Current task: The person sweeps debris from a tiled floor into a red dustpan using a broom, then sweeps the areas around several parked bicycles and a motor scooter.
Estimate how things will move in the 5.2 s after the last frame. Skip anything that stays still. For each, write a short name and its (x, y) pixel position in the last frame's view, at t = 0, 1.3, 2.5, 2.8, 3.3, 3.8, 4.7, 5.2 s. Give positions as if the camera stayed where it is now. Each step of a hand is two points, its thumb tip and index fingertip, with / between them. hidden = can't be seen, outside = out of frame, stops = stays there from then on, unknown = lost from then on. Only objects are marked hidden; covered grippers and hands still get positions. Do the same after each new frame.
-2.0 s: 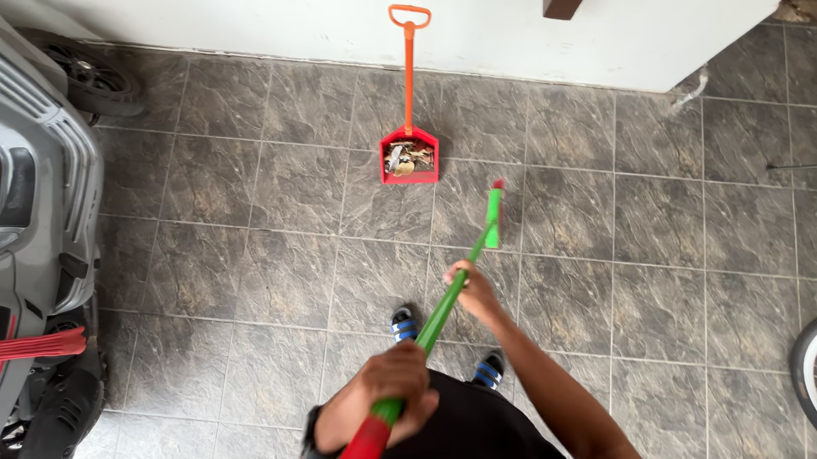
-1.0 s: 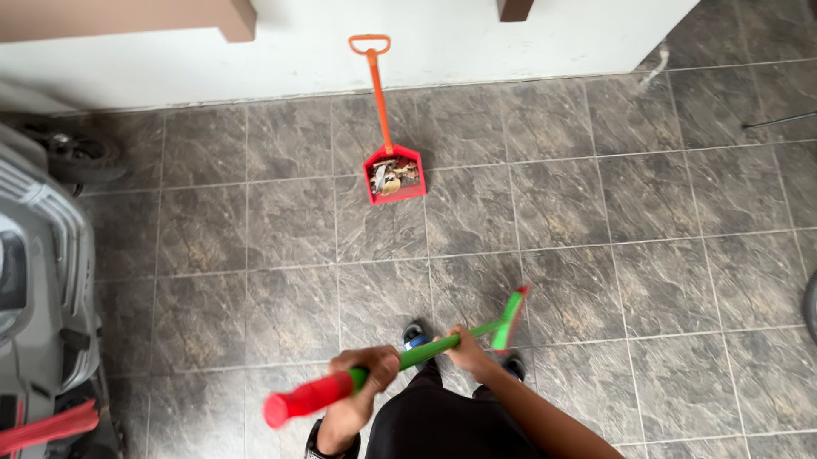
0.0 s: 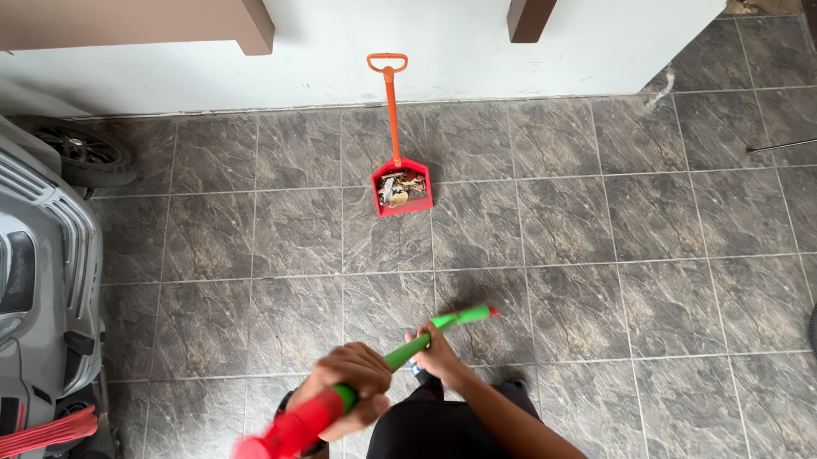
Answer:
green and red broom: (415, 346) (452, 271) (451, 198) (587, 195) (587, 225) (545, 206) (521, 234) (526, 241)
red dustpan with orange handle: (401, 185) (401, 185) (401, 185) (401, 185) (387, 142) (298, 168) (273, 188) (324, 149)
left hand: (380, 404)/(343, 400) (482, 356)/(436, 365) (405, 118)/(413, 86) (404, 71)/(400, 47) (338, 77)/(336, 77) (217, 124)/(220, 132) (181, 138)/(185, 141) (269, 80)/(272, 87)
right hand: (409, 345)/(418, 338) (431, 268)/(441, 269) (453, 194)/(456, 190) (542, 186)/(543, 189) (547, 195)/(547, 207) (508, 187)/(512, 199) (497, 210)/(496, 217) (503, 222)/(502, 222)

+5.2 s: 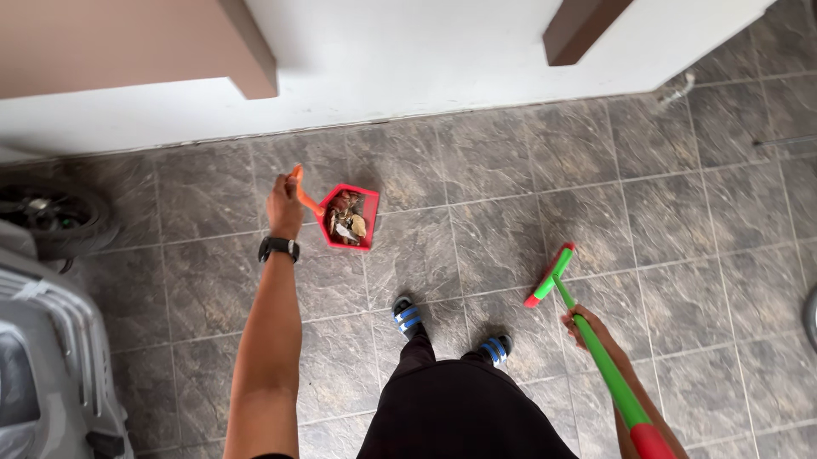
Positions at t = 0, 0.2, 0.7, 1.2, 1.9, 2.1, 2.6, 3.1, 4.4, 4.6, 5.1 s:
green and red broom: (590, 339) (595, 354) (594, 397) (473, 352) (459, 377) (472, 393) (404, 305) (408, 305) (652, 369) (665, 375) (708, 360)
red dustpan with orange handle: (346, 217) (375, 208) (410, 210) (415, 218) (415, 218) (415, 218) (415, 218) (415, 218) (418, 190) (429, 184) (520, 132)
left hand: (292, 174)/(294, 176) (337, 151)/(337, 155) (395, 140)/(387, 126) (483, 416)/(478, 397) (455, 416)/(450, 416) (470, 417)/(476, 413) (392, 344)/(401, 350) (375, 316)/(386, 314) (396, 138)/(388, 139) (407, 113)/(400, 116) (494, 55)/(487, 58)
right hand: (562, 314)/(560, 313) (572, 317)/(569, 323) (566, 361)/(570, 364) (465, 333)/(471, 330) (455, 363)/(458, 361) (469, 372)/(478, 372) (398, 284)/(407, 290) (409, 308)/(418, 307) (642, 329)/(629, 337) (656, 335)/(642, 339) (698, 324)/(680, 332)

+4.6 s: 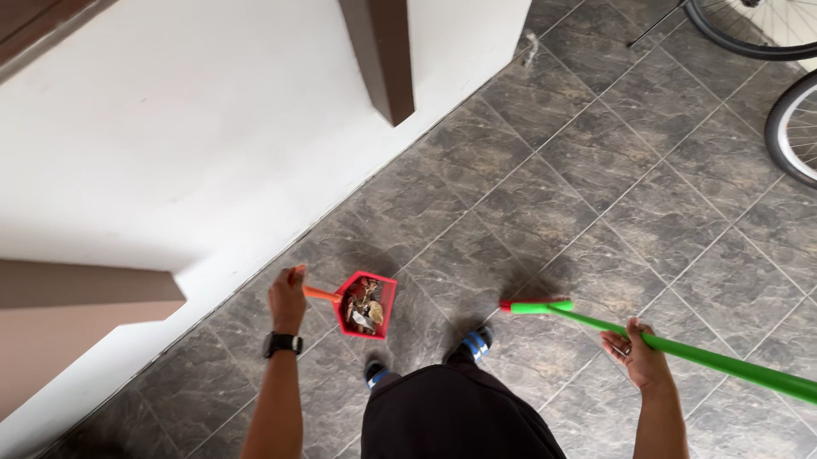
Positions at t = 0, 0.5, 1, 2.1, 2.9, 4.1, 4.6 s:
green and red broom: (661, 344) (685, 306) (679, 266) (677, 200) (685, 236) (530, 294) (556, 347)
red dustpan with orange handle: (363, 305) (401, 223) (433, 164) (431, 172) (435, 173) (434, 194) (434, 194)
left hand: (301, 266)/(298, 269) (338, 178)/(335, 180) (406, 113)/(408, 110) (389, 107)/(388, 104) (412, 115)/(407, 100) (612, 351)/(579, 361) (573, 380)/(568, 383)
right hand: (631, 311)/(623, 319) (657, 278)/(649, 290) (642, 240)/(635, 252) (637, 179)/(628, 191) (641, 211)/(636, 220) (491, 277)/(495, 274) (546, 337)/(545, 331)

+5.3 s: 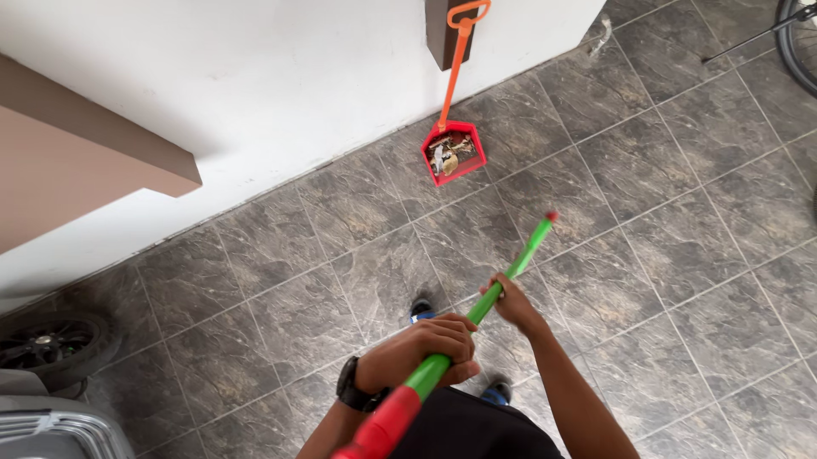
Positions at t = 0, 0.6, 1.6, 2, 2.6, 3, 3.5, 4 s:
green and red broom: (484, 303) (529, 400) outside (531, 411) outside (604, 434) (653, 435) (654, 385)
left hand: (475, 372)/(447, 371) outside outside outside outside outside outside outside/(721, 456)
right hand: (486, 289)/(486, 287) (509, 383)/(510, 372) (548, 445)/(552, 435) (504, 363)/(510, 358) outside (570, 385)/(574, 383) (622, 417)/(632, 411) (596, 347)/(602, 347)

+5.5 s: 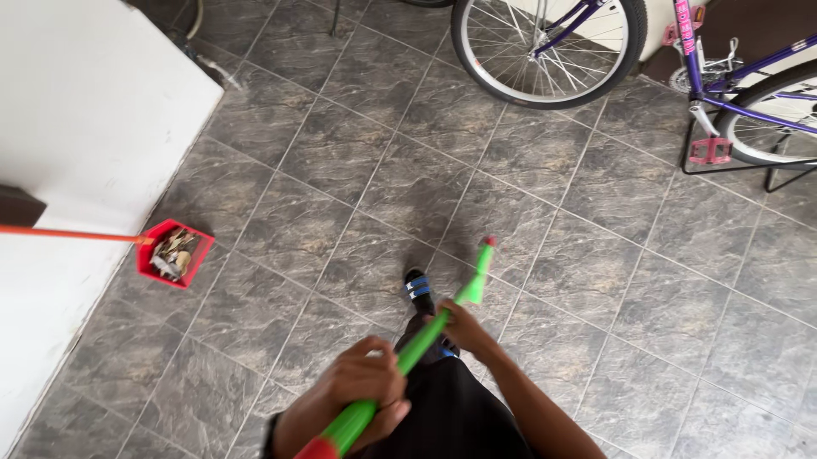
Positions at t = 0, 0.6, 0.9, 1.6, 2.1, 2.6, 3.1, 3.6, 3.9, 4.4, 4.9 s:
green and red broom: (429, 334) (470, 278) (418, 250) (552, 250) (481, 224) (542, 201) (414, 185) (507, 223) (516, 234) (530, 211) (590, 256)
left hand: (405, 408)/(379, 412) (457, 304)/(444, 299) (421, 295)/(394, 295) (563, 256)/(550, 247) (561, 259)/(521, 281) (531, 196)/(523, 197) (426, 185)/(397, 187) (497, 193)/(484, 193) (529, 217)/(512, 216) (573, 223)/(550, 212) (597, 230)/(588, 223)
right hand: (428, 322)/(441, 320) (468, 263)/(478, 257) (411, 255)/(419, 251) (535, 249)/(542, 247) (463, 239)/(467, 233) (538, 206)/(546, 198) (413, 206)/(414, 200) (503, 246)/(511, 236) (505, 240)/(511, 236) (496, 229)/(501, 226) (579, 265)/(591, 267)

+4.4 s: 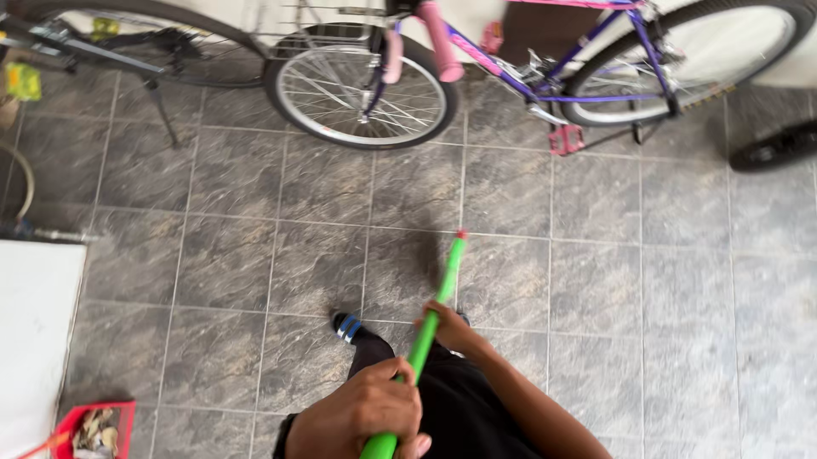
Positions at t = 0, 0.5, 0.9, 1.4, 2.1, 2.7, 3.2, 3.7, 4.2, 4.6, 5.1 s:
green and red broom: (425, 337) (508, 342) (449, 287) (518, 270) (546, 251) (627, 269) (603, 251) (564, 243) (519, 232) (548, 192) (573, 178)
left hand: (425, 447)/(395, 448) (483, 373)/(474, 362) (459, 359)/(430, 348) (507, 277)/(499, 272) (598, 292)/(577, 283) (667, 294)/(652, 289) (695, 298)/(667, 296) (607, 266)/(588, 271) (579, 260)/(556, 266) (603, 206)/(586, 213) (678, 165)/(653, 183)
right hand: (416, 324)/(421, 317) (513, 324)/(527, 318) (435, 283)/(445, 280) (517, 270)/(530, 263) (512, 254)/(519, 252) (594, 264)/(598, 254) (560, 250)/(566, 247) (534, 240)/(539, 230) (493, 233)/(496, 227) (522, 198)/(524, 185) (535, 194)/(536, 190)

